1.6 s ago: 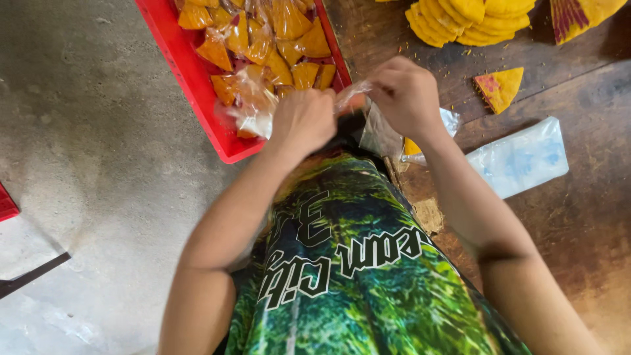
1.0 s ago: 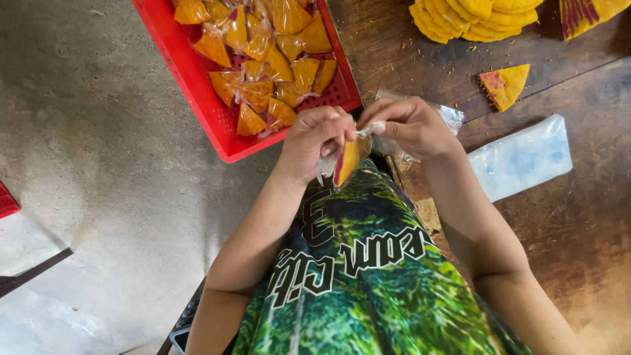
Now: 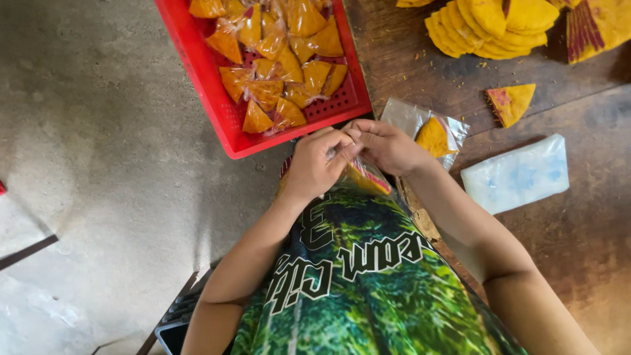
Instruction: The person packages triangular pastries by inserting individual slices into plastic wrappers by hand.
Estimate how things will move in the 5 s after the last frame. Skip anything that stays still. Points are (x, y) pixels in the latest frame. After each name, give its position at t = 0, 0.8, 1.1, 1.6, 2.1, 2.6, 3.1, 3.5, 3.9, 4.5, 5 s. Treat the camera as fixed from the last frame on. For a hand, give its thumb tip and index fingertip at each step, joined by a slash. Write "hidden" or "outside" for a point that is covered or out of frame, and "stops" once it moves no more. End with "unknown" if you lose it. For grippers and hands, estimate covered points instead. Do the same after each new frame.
triangular yellow pastry slice: (367, 179) (306, 44) stops
triangular yellow pastry slice with red patch: (511, 103) (511, 103) (511, 103) (511, 103) (511, 103) (501, 95) (530, 93) (360, 105) (350, 121) (363, 79) (344, 168)
bunch of clear plastic wrappers: (304, 144) (328, 169) (312, 181) (332, 181) (305, 135) (315, 144) (323, 153) (329, 159) (263, 128) (271, 120) (329, 160)
clear plastic wrapper: (363, 172) (308, 46) hidden hidden hidden hidden hidden hidden hidden hidden hidden
clear plastic wrapper: hidden (359, 141) (383, 141) (370, 131) (384, 114) (356, 114) (355, 111) (359, 114) (351, 114) (365, 93) (352, 155)
left hand: (357, 150)/(345, 150) (355, 136)/(352, 109) (362, 148)/(361, 137) (367, 141)/(359, 142) (360, 143)/(371, 137) (329, 129)/(338, 92) (333, 127)/(342, 88) (349, 123)/(353, 90) (336, 129)/(336, 96) (353, 119)/(350, 121) (344, 118)/(344, 135)
right hand: (352, 140)/(348, 144) (376, 119)/(374, 124) (400, 118)/(402, 117) (376, 135)/(378, 124) (393, 118)/(398, 100) (484, 101)/(517, 82) (536, 99)/(552, 87) (373, 123)/(381, 109) (354, 149)/(369, 137) (385, 106)/(382, 100) (390, 122)/(381, 124)

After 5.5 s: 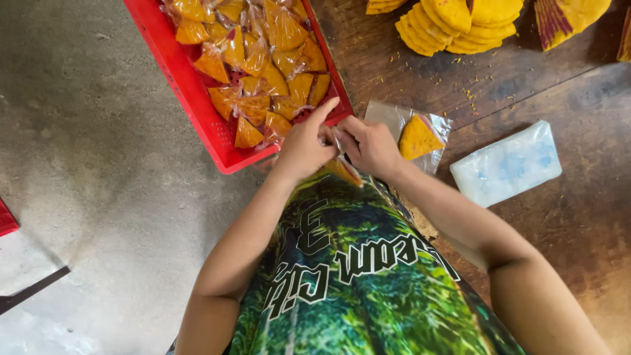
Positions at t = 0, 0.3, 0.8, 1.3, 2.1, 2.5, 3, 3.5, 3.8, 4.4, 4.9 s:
triangular yellow pastry slice with red patch: (344, 171) (341, 166) (337, 159) (328, 92) stops
stack of triangular pastry slices: (569, 20) (569, 20) (569, 20) (569, 20) (569, 20) (569, 20) (569, 20) (582, 2) (574, 8) (521, 72) (483, 57)
bunch of clear plastic wrappers: (271, 153) (281, 153) (242, 166) (297, 176) (306, 193) (276, 160) (296, 133) (315, 200) (319, 197) (316, 175) (298, 165)
clear plastic wrapper: (343, 164) (336, 160) (323, 154) (320, 101) (320, 101) hidden hidden hidden hidden hidden hidden
clear plastic wrapper: hidden hidden hidden hidden (366, 147) (347, 120) (364, 113) (317, 147) (323, 145) (343, 125) (352, 124)
left hand: (337, 150)/(344, 108) (340, 145)/(341, 138) (313, 148)/(304, 142) (301, 133)/(292, 125) (351, 151)/(352, 149) (337, 127)/(321, 138) (344, 128)/(353, 98) (302, 166)/(300, 138) (308, 161)/(307, 133) (322, 135)/(329, 110) (330, 132)/(340, 109)
right hand: (337, 140)/(340, 138) (349, 137)/(343, 137) (333, 116)/(332, 122) (303, 168)/(303, 148) (368, 119)/(372, 112) (365, 127)/(365, 125) (434, 94)/(445, 64) outside outside (511, 69)/(538, 50) (451, 82)/(481, 44)

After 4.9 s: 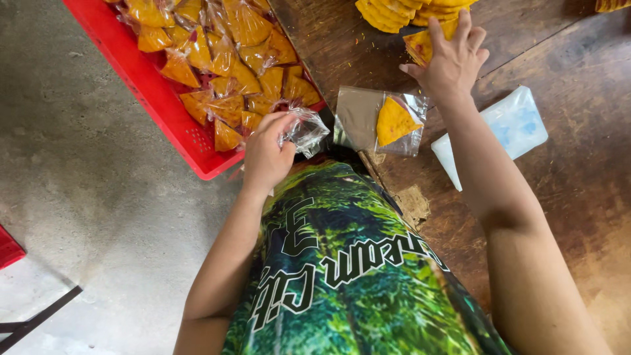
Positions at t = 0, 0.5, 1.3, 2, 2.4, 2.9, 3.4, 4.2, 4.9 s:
stack of triangular pastry slices: (426, 44) (408, 68) stops
triangular yellow pastry slice: hidden (471, 41) (302, 123) (305, 71) (340, 186) (323, 186) (290, 144) (230, 65) (230, 65)
bunch of clear plastic wrappers: (256, 181) (236, 173) (233, 152) (217, 148) (280, 186) (239, 185) (248, 201) (260, 197) (270, 201)
clear plastic wrapper: (306, 130) (301, 134) (296, 126) (298, 93) (323, 181) (310, 187) (273, 150) (203, 81) (203, 81)
left hand: (285, 142)/(291, 116) (285, 144)/(291, 113) (291, 140)/(284, 110) (301, 135)/(302, 133) (297, 152)/(299, 166) (309, 164)/(308, 119) (319, 172)/(310, 162) (256, 153)/(250, 135) (296, 159)/(296, 159)
right hand: (413, 67)/(436, 23) (463, 37)/(471, 27) (312, 148)/(318, 139) (329, 124)/(325, 124) (340, 142)/(333, 145) (306, 155)/(305, 151) (305, 153)/(311, 153) (267, 174)/(269, 163) (315, 121)/(326, 121)

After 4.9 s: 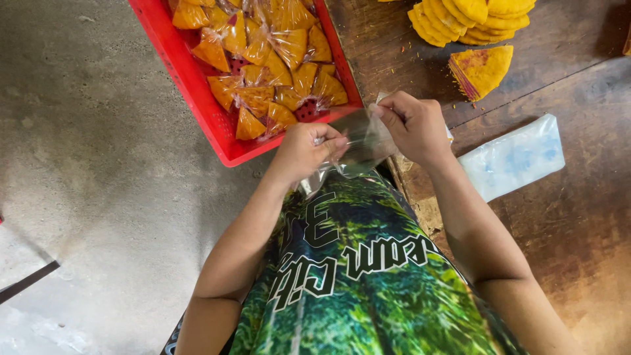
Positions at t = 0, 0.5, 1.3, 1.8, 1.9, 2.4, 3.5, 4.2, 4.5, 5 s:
triangular yellow pastry slice: hidden hidden hidden (481, 55) (493, 53) (456, 52) (345, 118) (367, 121) (365, 165) (366, 138)
bunch of clear plastic wrappers: (312, 181) (323, 189) (286, 159) (278, 151) (278, 151) (291, 158) (278, 127) (263, 117) (329, 172) (317, 168)
clear plastic wrapper: (363, 138) (371, 136) (373, 125) (363, 108) (365, 109) (364, 108) (351, 109) (371, 111) (367, 154) (376, 132)
left hand: (346, 142)/(344, 143) (362, 150)/(362, 150) (336, 144)/(344, 118) (331, 135)/(337, 103) (333, 134)/(339, 102) (340, 127)/(347, 94) (337, 126)/(347, 96) (346, 119)/(339, 116) (351, 130)/(348, 140) (354, 128)/(356, 126)
right hand: (376, 106)/(385, 108) (375, 109)/(386, 101) (377, 119)/(377, 98) (470, 75)/(496, 43) (479, 68)/(500, 39) (462, 51)/(453, 53) (343, 135)/(353, 126) (375, 89)/(374, 79) (376, 125)/(369, 120) (379, 143)/(375, 140)

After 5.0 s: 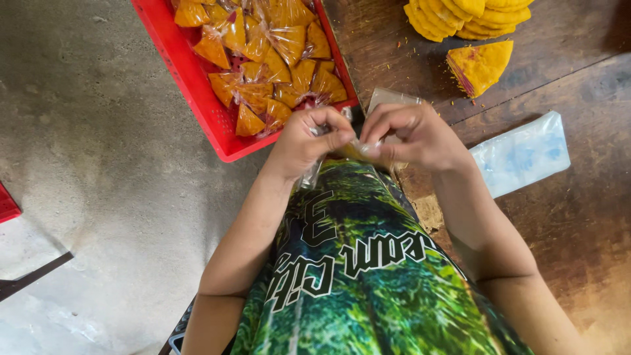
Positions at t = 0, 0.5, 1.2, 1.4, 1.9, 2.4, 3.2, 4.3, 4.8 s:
triangular yellow pastry slice: (351, 150) (322, 118) (304, 138) (244, 77) stops
triangular yellow pastry slice: hidden hidden hidden hidden hidden hidden hidden (491, 62) (521, 55)
bunch of clear plastic wrappers: (310, 176) (275, 140) (280, 186) (280, 179) (326, 188) (316, 181) (255, 150) (248, 155) (250, 159)
clear plastic wrapper: (355, 148) (317, 118) (285, 136) (224, 80) (224, 80) hidden hidden hidden hidden
clear plastic wrapper: hidden hidden hidden hidden (340, 140) (358, 140) (331, 124) (330, 115) (331, 115)
left hand: (347, 135)/(350, 133) (336, 137)/(342, 127) (283, 139)/(284, 135) (268, 122)/(275, 117) (335, 136)/(330, 117) (329, 136)/(328, 147) (317, 126)/(313, 129) (309, 135)/(313, 102) (308, 137)/(313, 106)
right hand: (371, 151)/(367, 148) (346, 123)/(340, 126) (306, 115)/(304, 115) (281, 163)/(288, 146) (352, 108)/(361, 120) (370, 109)/(382, 112) (354, 127)/(352, 113) (476, 75)/(503, 53) (531, 60)/(535, 53)

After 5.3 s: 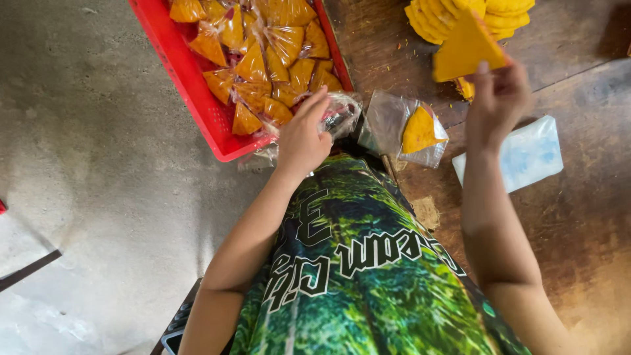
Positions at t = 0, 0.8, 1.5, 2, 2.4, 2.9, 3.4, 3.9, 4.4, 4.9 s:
triangular yellow pastry slice: (467, 49) (338, 115) (342, 168) (350, 156) (340, 128) (341, 161) (323, 114) (340, 182) (289, 32) (289, 32)
bunch of clear plastic wrappers: (259, 156) (253, 162) (275, 199) (288, 181) (299, 183) (308, 189) (255, 151) (248, 146) (313, 187) (323, 179)
clear plastic wrapper: (340, 113) (340, 121) (336, 159) (348, 141) (343, 136) (344, 157) (321, 117) (339, 175) (287, 32) (287, 32)
left hand: (321, 133)/(326, 100) (319, 140)/(325, 105) (322, 161)/(296, 156) (320, 148)/(326, 133) (336, 147)/(333, 156) (338, 149)/(339, 144) (330, 137)/(336, 125) (329, 150)/(326, 146) (313, 119)/(308, 117) (340, 128)/(326, 142)
right hand: (480, 68)/(482, 67) (343, 148)/(357, 127) (350, 149)/(366, 147) (358, 120)/(352, 108) (366, 138)/(360, 139) (352, 160)/(351, 157) (338, 123)/(332, 124) (336, 138)/(328, 139) (317, 158)/(325, 152) (355, 113)/(359, 122)

